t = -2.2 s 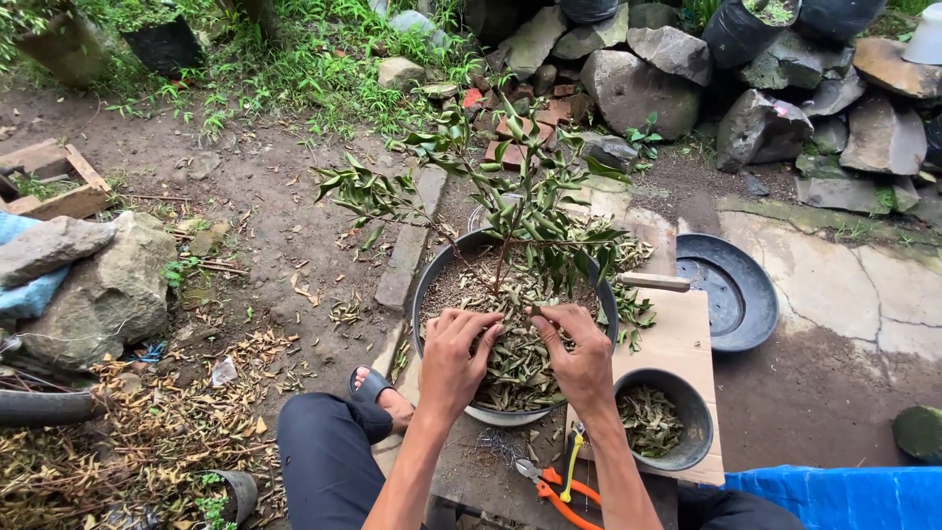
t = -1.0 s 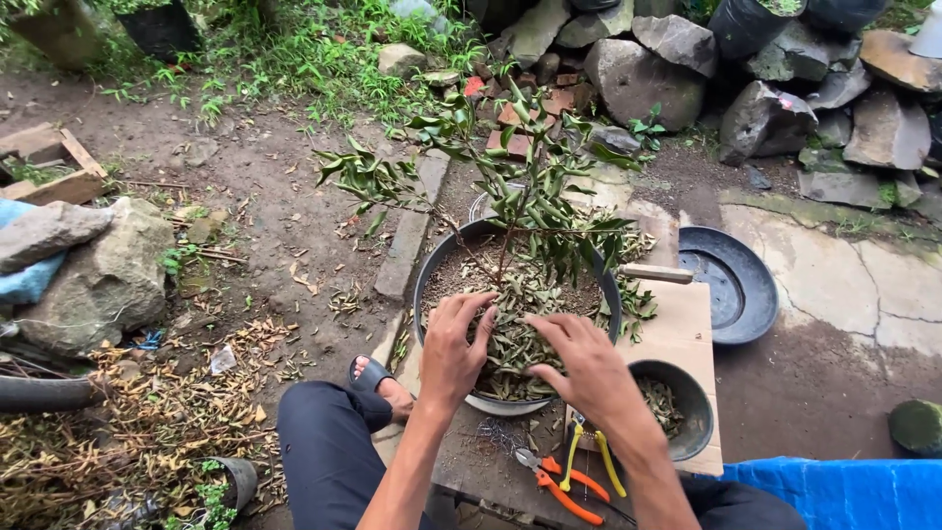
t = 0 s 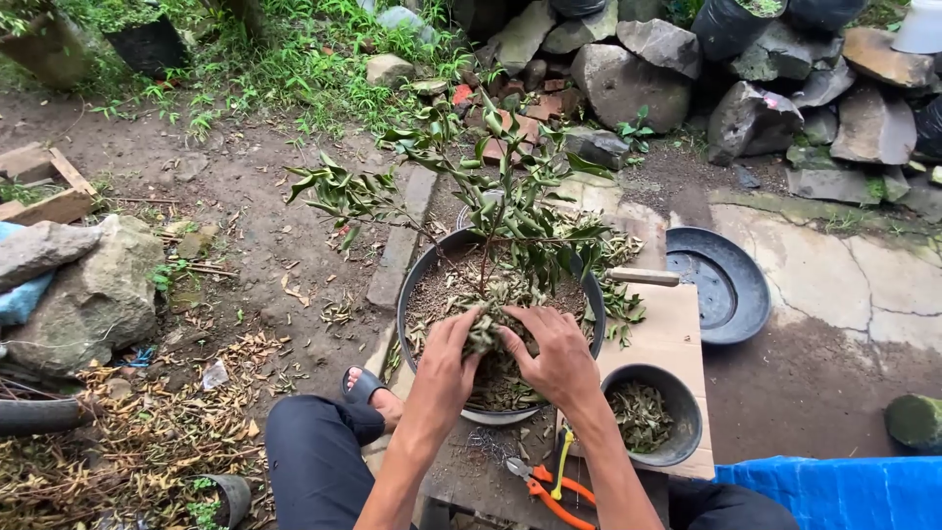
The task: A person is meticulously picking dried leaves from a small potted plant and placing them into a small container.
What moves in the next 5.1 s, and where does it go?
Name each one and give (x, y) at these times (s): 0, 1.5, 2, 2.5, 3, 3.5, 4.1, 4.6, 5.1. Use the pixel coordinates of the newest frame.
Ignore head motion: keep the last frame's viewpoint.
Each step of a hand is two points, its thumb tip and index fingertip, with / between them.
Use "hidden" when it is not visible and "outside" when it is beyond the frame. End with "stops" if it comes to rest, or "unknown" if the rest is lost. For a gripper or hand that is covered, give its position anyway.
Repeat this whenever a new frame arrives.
left hand: (478, 352)/(480, 303) (486, 329)/(483, 307) (472, 324)/(479, 303) (480, 327)/(485, 307) (511, 355)/(500, 313) (486, 336)/(487, 308) (483, 329)/(481, 309) (481, 326)/(472, 300) (491, 336)/(490, 313)
right hand: (502, 334)/(505, 306) (493, 344)/(496, 312) (487, 350)/(491, 327) (511, 324)/(510, 317) (519, 327)/(513, 322) (587, 356)/(592, 340) (530, 332)/(530, 310) (499, 318)/(503, 294) (508, 353)/(530, 309)

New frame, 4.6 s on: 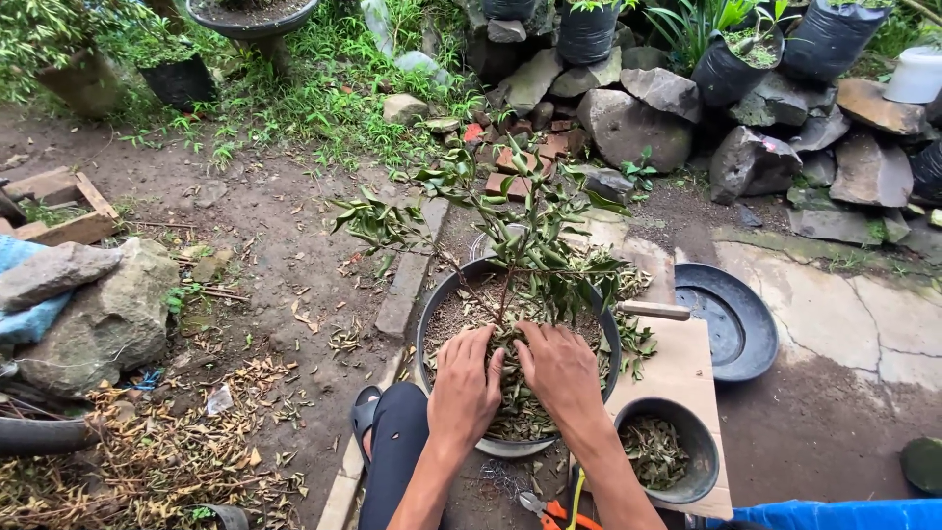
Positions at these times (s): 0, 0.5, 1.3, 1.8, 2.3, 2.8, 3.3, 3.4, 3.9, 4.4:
bunch of dried leaves: (508, 339) (526, 355) (514, 355) (506, 363) (506, 351) (510, 354) (526, 352) (526, 350) (515, 351) (507, 353)
left hand: (502, 353)/(492, 327) (511, 363)/(509, 341) (502, 359)/(504, 336) (489, 357)/(498, 331) (492, 372)/(486, 332) (504, 383)/(501, 337) (505, 356)/(513, 341) (506, 355)/(511, 341) (503, 358)/(507, 334) (484, 360)/(500, 328)
right hand: (518, 346)/(521, 322) (528, 381)/(548, 338) (523, 378)/(522, 336) (502, 391)/(506, 337) (526, 359)/(524, 333) (521, 357)/(524, 332) (548, 352)/(527, 338) (552, 347)/(532, 335) (527, 354)/(520, 344) (520, 363)/(517, 350)

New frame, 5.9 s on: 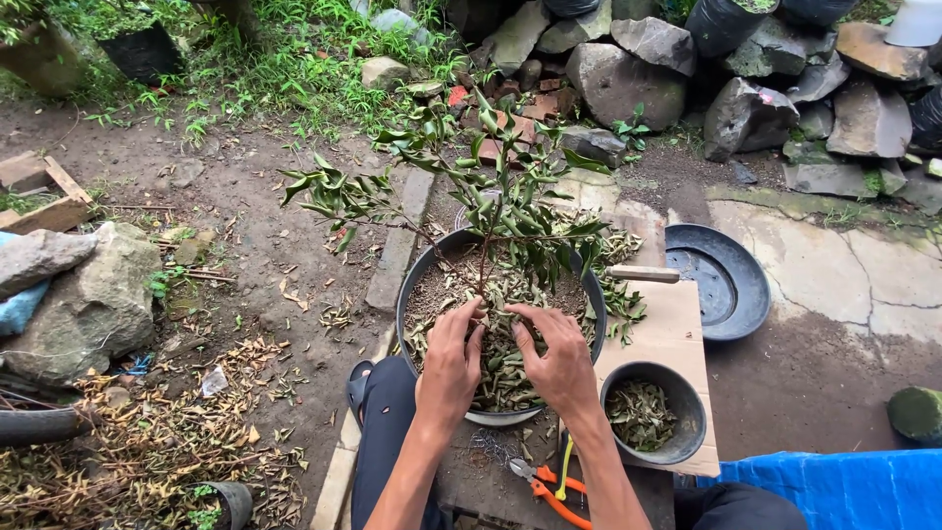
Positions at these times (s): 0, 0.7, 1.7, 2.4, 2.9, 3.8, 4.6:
bunch of dried leaves: (497, 322) (504, 320) (502, 322) (519, 327) (525, 328) (509, 316) (493, 318)
left hand: (482, 331)/(482, 299) (501, 342)/(490, 303) (500, 341)/(487, 297) (513, 368)/(507, 310) (525, 358)/(513, 325) (488, 328)/(496, 311) (463, 325)/(480, 309)
right hand: (517, 324)/(504, 307) (520, 322)/(514, 318) (516, 321)/(509, 311) (544, 325)/(533, 305) (657, 401)/(662, 367) (524, 317)/(529, 317) (502, 335)/(504, 317)

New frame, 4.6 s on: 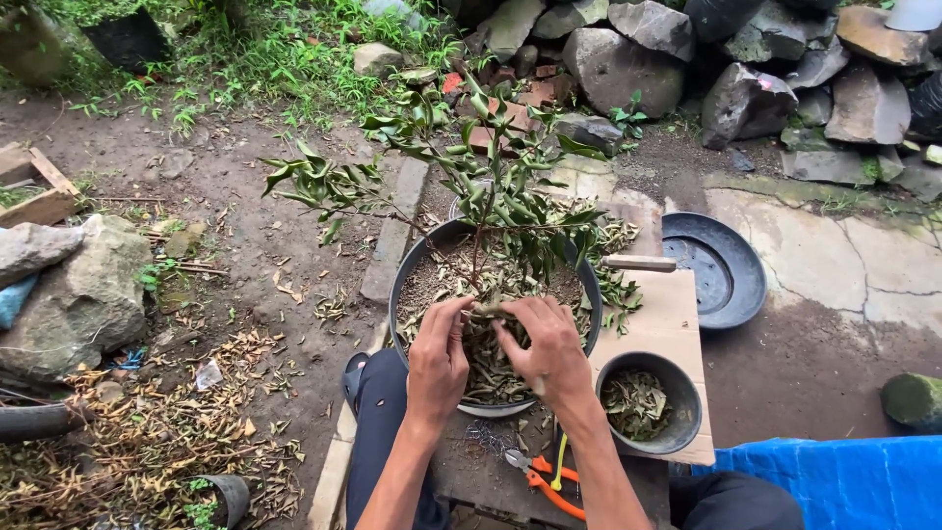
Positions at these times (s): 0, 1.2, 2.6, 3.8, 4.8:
bunch of dried leaves: (486, 311) (493, 313) (510, 328) stops
left hand: (455, 319)/(473, 301) (503, 339)/(487, 295) (506, 341)/(495, 307) stops
right hand: (495, 327)/(498, 309) (497, 321)/(502, 299) (533, 439)/(530, 429) (515, 426)/(520, 419) (522, 444)/(533, 439)

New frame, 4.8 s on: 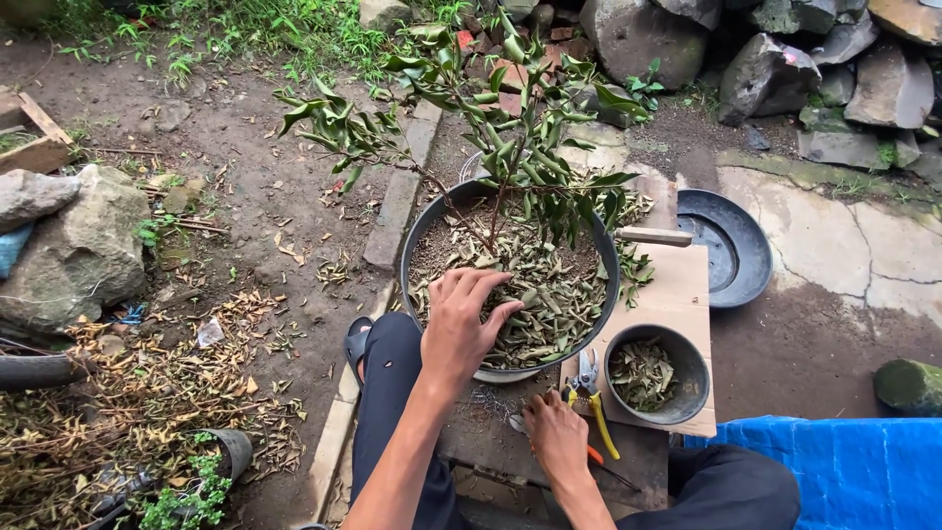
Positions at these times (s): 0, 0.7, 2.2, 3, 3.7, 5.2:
right hand: (524, 412)/(536, 408) (631, 397)/(636, 381) (546, 400)/(547, 387) (574, 379)/(557, 364) (541, 384)/(551, 381) (535, 394)/(545, 380)

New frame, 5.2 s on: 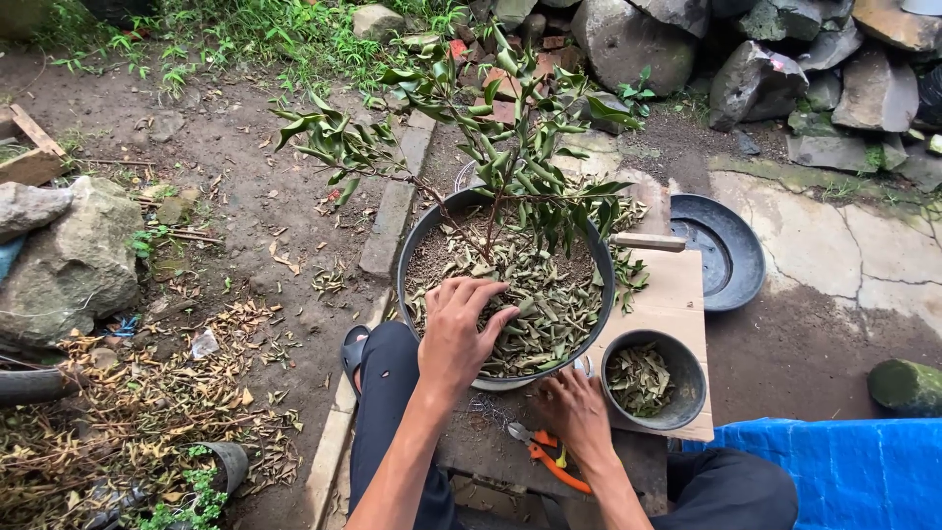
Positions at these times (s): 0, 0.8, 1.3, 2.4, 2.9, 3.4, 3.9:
right hand: (533, 400)/(543, 386) (542, 406)/(549, 385) (548, 398)/(549, 392) (660, 381)/(675, 351) (570, 390)/(558, 372) (535, 396)/(540, 396) (533, 398)/(540, 396)

